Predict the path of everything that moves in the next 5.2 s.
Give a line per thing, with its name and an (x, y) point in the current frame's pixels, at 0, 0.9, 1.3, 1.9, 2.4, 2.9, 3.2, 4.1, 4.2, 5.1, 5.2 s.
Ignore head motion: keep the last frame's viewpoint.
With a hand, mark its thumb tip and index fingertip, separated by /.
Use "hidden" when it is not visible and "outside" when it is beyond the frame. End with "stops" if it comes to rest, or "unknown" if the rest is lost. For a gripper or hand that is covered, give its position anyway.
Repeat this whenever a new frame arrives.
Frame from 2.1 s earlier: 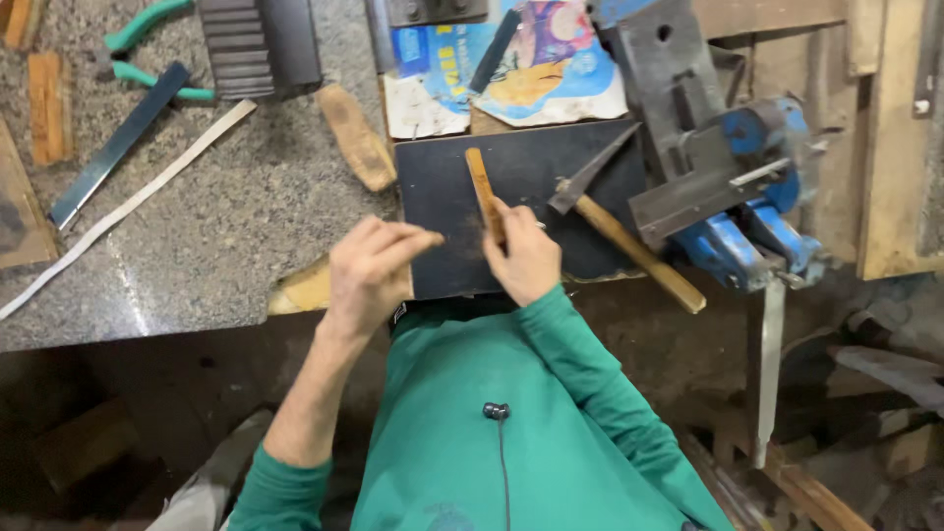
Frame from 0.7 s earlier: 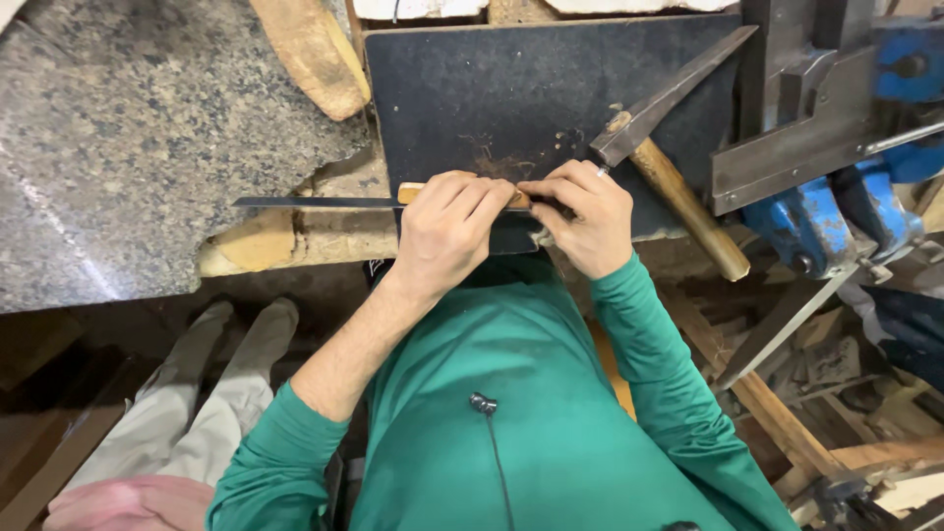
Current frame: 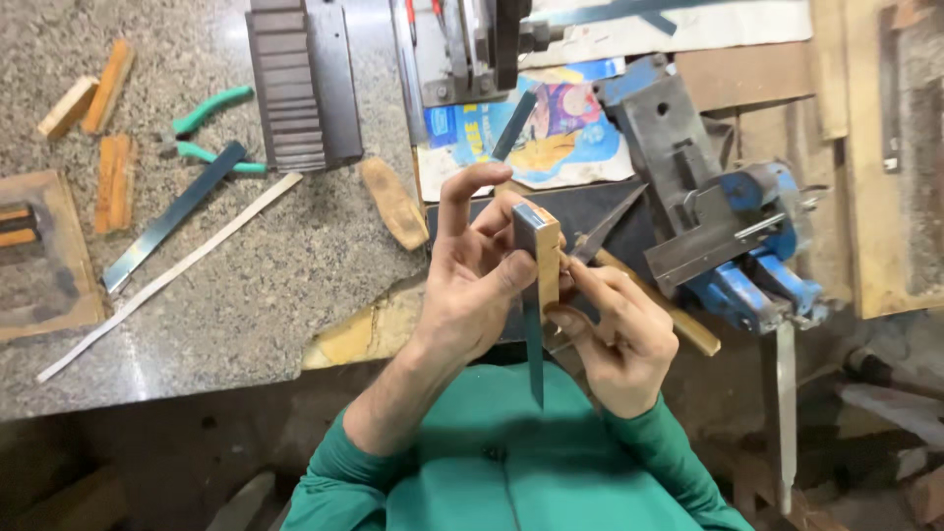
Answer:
small wooden block with handwriting: (547, 265) (583, 293) (577, 287) (567, 293) (567, 268) (514, 287) (489, 293) (494, 297) (497, 299) (506, 287) (506, 287)
blue steel strip with hooked end: (531, 302) (555, 353) (553, 352) (546, 357) (540, 324) (460, 302) (437, 295) (439, 303) (442, 306) (598, 212) (616, 202)
left hand: (526, 266)/(502, 170) (564, 311)/(564, 245) (551, 297)/(559, 235) (551, 296)/(553, 224) (556, 292)/(547, 194) (517, 295)/(539, 271) (500, 297)/(514, 276) (431, 306)/(439, 292) (428, 308)/(439, 296) (499, 273)/(520, 257) (571, 240)/(588, 225)
right hand: (555, 314)/(575, 260) (576, 352)/(595, 310) (575, 347)/(595, 301) (562, 351)/(583, 306) (559, 325)/(581, 283) (564, 297)/(566, 279) (534, 297)/(525, 272) (534, 295)/(521, 277) (539, 296)/(525, 278) (731, 348)/(769, 328) (759, 389)/(816, 368)

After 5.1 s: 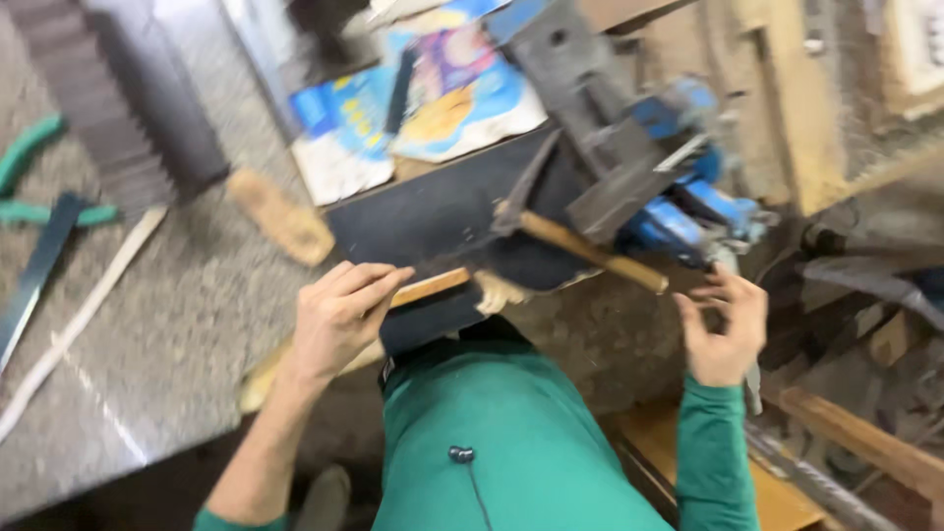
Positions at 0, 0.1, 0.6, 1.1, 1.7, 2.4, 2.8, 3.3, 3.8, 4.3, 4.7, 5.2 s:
small wooden block with handwriting: (428, 288) (428, 288) (428, 288) (428, 288) (428, 288) (428, 288) (428, 288) (428, 288) (428, 288) (435, 273) (468, 273) (454, 296)
blue steel strip with hooked end: (506, 177) (523, 160) (616, 69) (616, 67) (627, 33) hidden hidden hidden (524, 225) (324, 238) (351, 261) (397, 277)
long metal lever of the blue bender: (737, 317) (737, 317) (736, 350) (721, 339) (708, 320) (721, 336) (731, 339) (760, 330) (757, 347) stops
left hand: (392, 287)/(408, 265) (461, 232)/(474, 212) (594, 83)/(610, 65) (593, 78)/(609, 62) (584, 77)/(601, 63) (575, 71)/(603, 57) (579, 75)/(606, 61) (631, 95)/(675, 98) (461, 314)/(460, 280) (321, 314)/(319, 281) (342, 320)/(350, 282) (386, 336)/(390, 285)
right hand: (681, 296)/(716, 268) (722, 323)/(778, 291) (794, 420)/(814, 421) (758, 393)/(773, 386) (749, 385)/(770, 375) (765, 400)/(778, 391) (753, 396)/(776, 381) (779, 368)/(806, 347) (554, 316)/(548, 307) (426, 318)/(416, 287) (444, 328)/(446, 293) (442, 367)/(433, 322)

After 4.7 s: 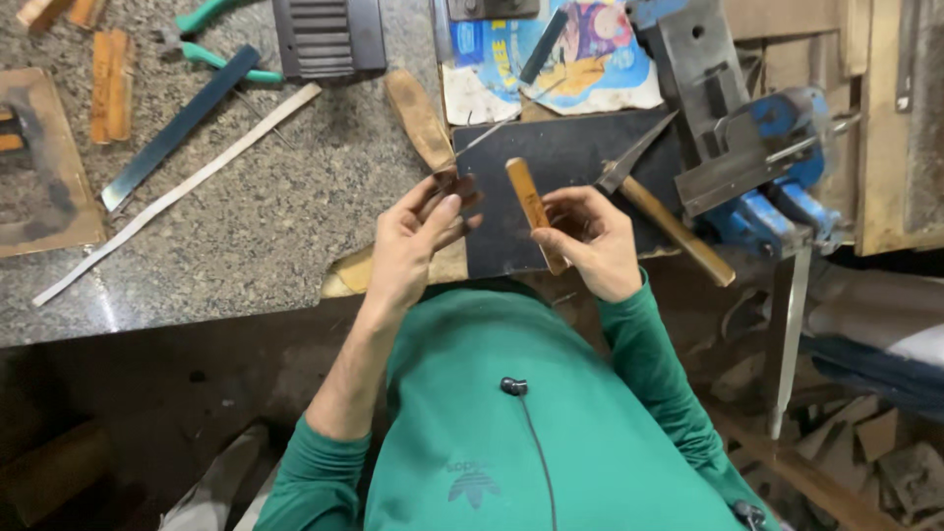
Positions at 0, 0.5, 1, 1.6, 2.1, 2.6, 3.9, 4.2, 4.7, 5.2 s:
small wooden block with handwriting: (535, 214) (526, 224) (554, 253) (545, 239) (538, 251) (545, 286) (532, 200) stops
blue steel strip with hooked end: (469, 148) (524, 159) (559, 192) (551, 166) (551, 174) (576, 205) outside outside outside outside
wooden-handled hammer: (653, 211) (653, 211) (653, 211) (653, 211) (653, 211) (653, 211) (690, 156) outside outside outside
left hand: (449, 199)/(456, 172) (502, 209)/(508, 171) (542, 237)/(544, 200) (525, 199)/(541, 174) (522, 206)/(542, 185) (546, 237)/(566, 220) outside outside outside outside
right hand: (535, 232)/(542, 202) (541, 255)/(540, 213) (569, 283)/(575, 241) (567, 272)/(577, 214) (557, 282)/(566, 231) (564, 308)/(572, 264) (668, 146)/(638, 156) (699, 11)/outside outside outside

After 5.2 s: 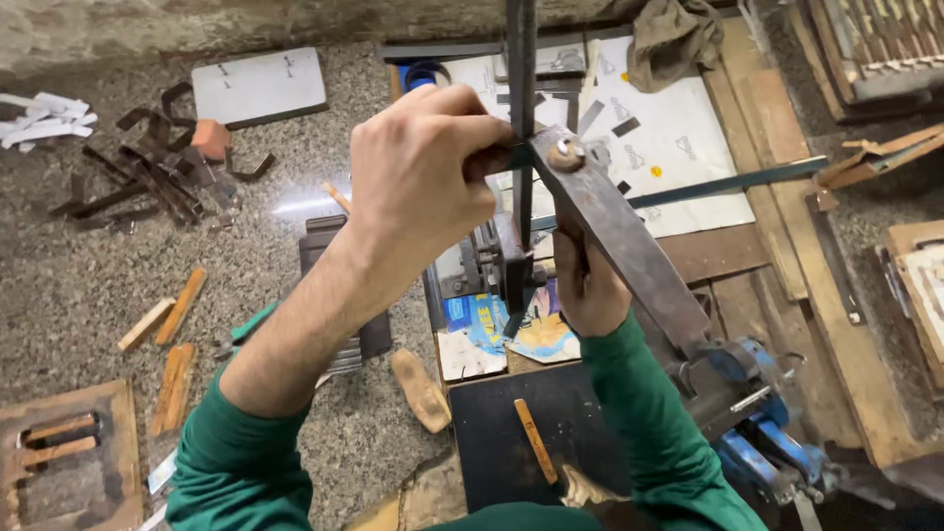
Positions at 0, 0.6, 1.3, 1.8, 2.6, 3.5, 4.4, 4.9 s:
small wooden block with handwriting: (535, 441) (535, 441) (535, 441) (534, 445) (519, 504) (520, 524) (504, 495) (516, 495)
blue steel strip with hooked end: (521, 153) (517, 155) (398, 340) (407, 411) (483, 453) (489, 471) (487, 436) (354, 403)
wooden-handled hammer: (583, 207) (562, 239) (579, 445) (579, 476) (579, 476) (579, 476) (579, 476) (616, 479)
left hand: (496, 155)/(507, 145) (484, 157)/(502, 145) (375, 376)/(375, 352) (398, 460)/(393, 428) (463, 491)/(472, 463) (484, 524)/(475, 458) (460, 472)/(461, 451) (353, 456)/(350, 443)
right hand: (565, 243)/(581, 216) (544, 253)/(556, 230) (576, 453)/(580, 422) (519, 476)/(517, 442) outside/(495, 492) outside/(502, 503) (520, 525)/(517, 478) (552, 472)/(569, 444)

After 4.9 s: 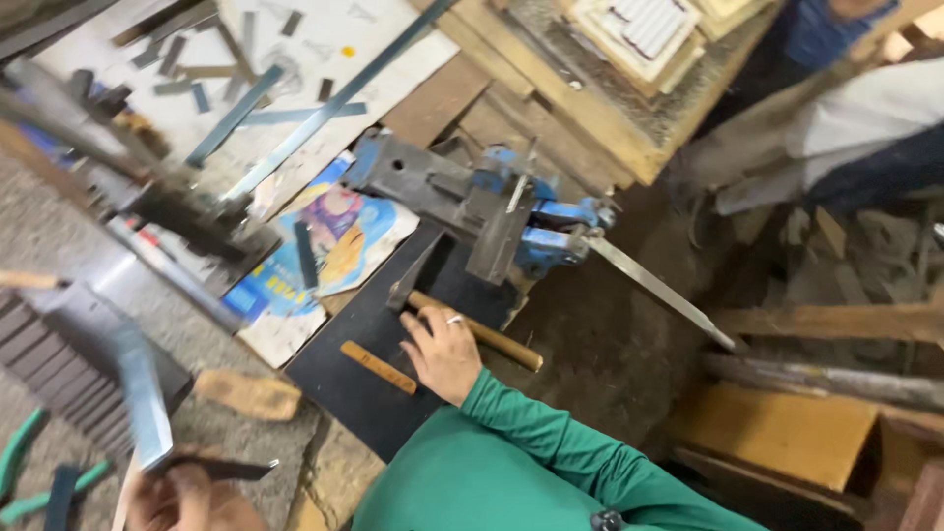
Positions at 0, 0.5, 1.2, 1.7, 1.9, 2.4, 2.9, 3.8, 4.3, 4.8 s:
small wooden block with handwriting: (379, 367) (379, 367) (379, 367) (379, 367) (379, 367) (379, 367) (379, 367) (394, 386) (366, 479) (410, 514)
blue steel strip with hooked end: (147, 428) (111, 352) (4, 133) (9, 143) (10, 139) (9, 144) outside (225, 468) (300, 467) (353, 479)
wooden-handled hammer: (450, 320) (462, 316) (289, 242) (130, 183) (116, 184) (129, 206) (230, 238) (446, 398) stops
right hand: (407, 350)/(408, 318) (460, 328)/(454, 298) (316, 257)/(303, 220) (209, 212)/(204, 161) (213, 218)/(190, 155) (223, 224)/(209, 172) (291, 249)/(274, 223) (391, 406)/(393, 379) (380, 508)/(355, 460) (425, 528)/(404, 495)

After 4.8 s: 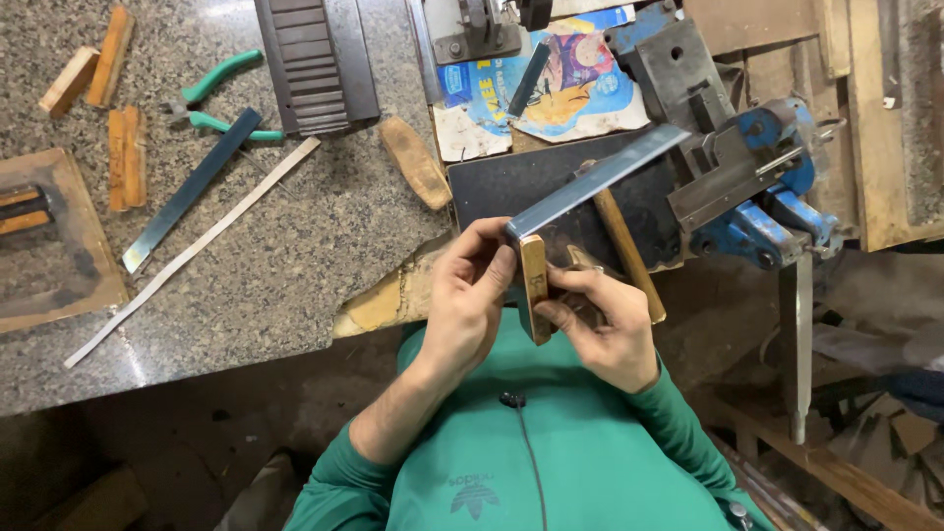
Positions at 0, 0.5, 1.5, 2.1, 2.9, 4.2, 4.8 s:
small wooden block with handwriting: (535, 289) (552, 273) (547, 277) (532, 249) (542, 268) (537, 223) (550, 210)
blue steel strip with hooked end: (534, 218) (560, 204) (555, 205) (520, 171) (529, 198) (448, 171) outside
wooden-handled hammer: (617, 229) (617, 229) (617, 229) (617, 229) (617, 229) (617, 229) (679, 178)
left hand: (508, 249)/(518, 227) (542, 253)/(537, 193) (541, 252)/(537, 196) (511, 223)/(499, 170) (512, 241)/(519, 182) (457, 198)/(458, 182) outside
right hand: (542, 307)/(547, 270) (555, 287)/(563, 252) (548, 297)/(556, 258) (530, 323)/(553, 264) (544, 321)/(570, 285) (550, 240)/(565, 218) (644, 192)/(654, 163)

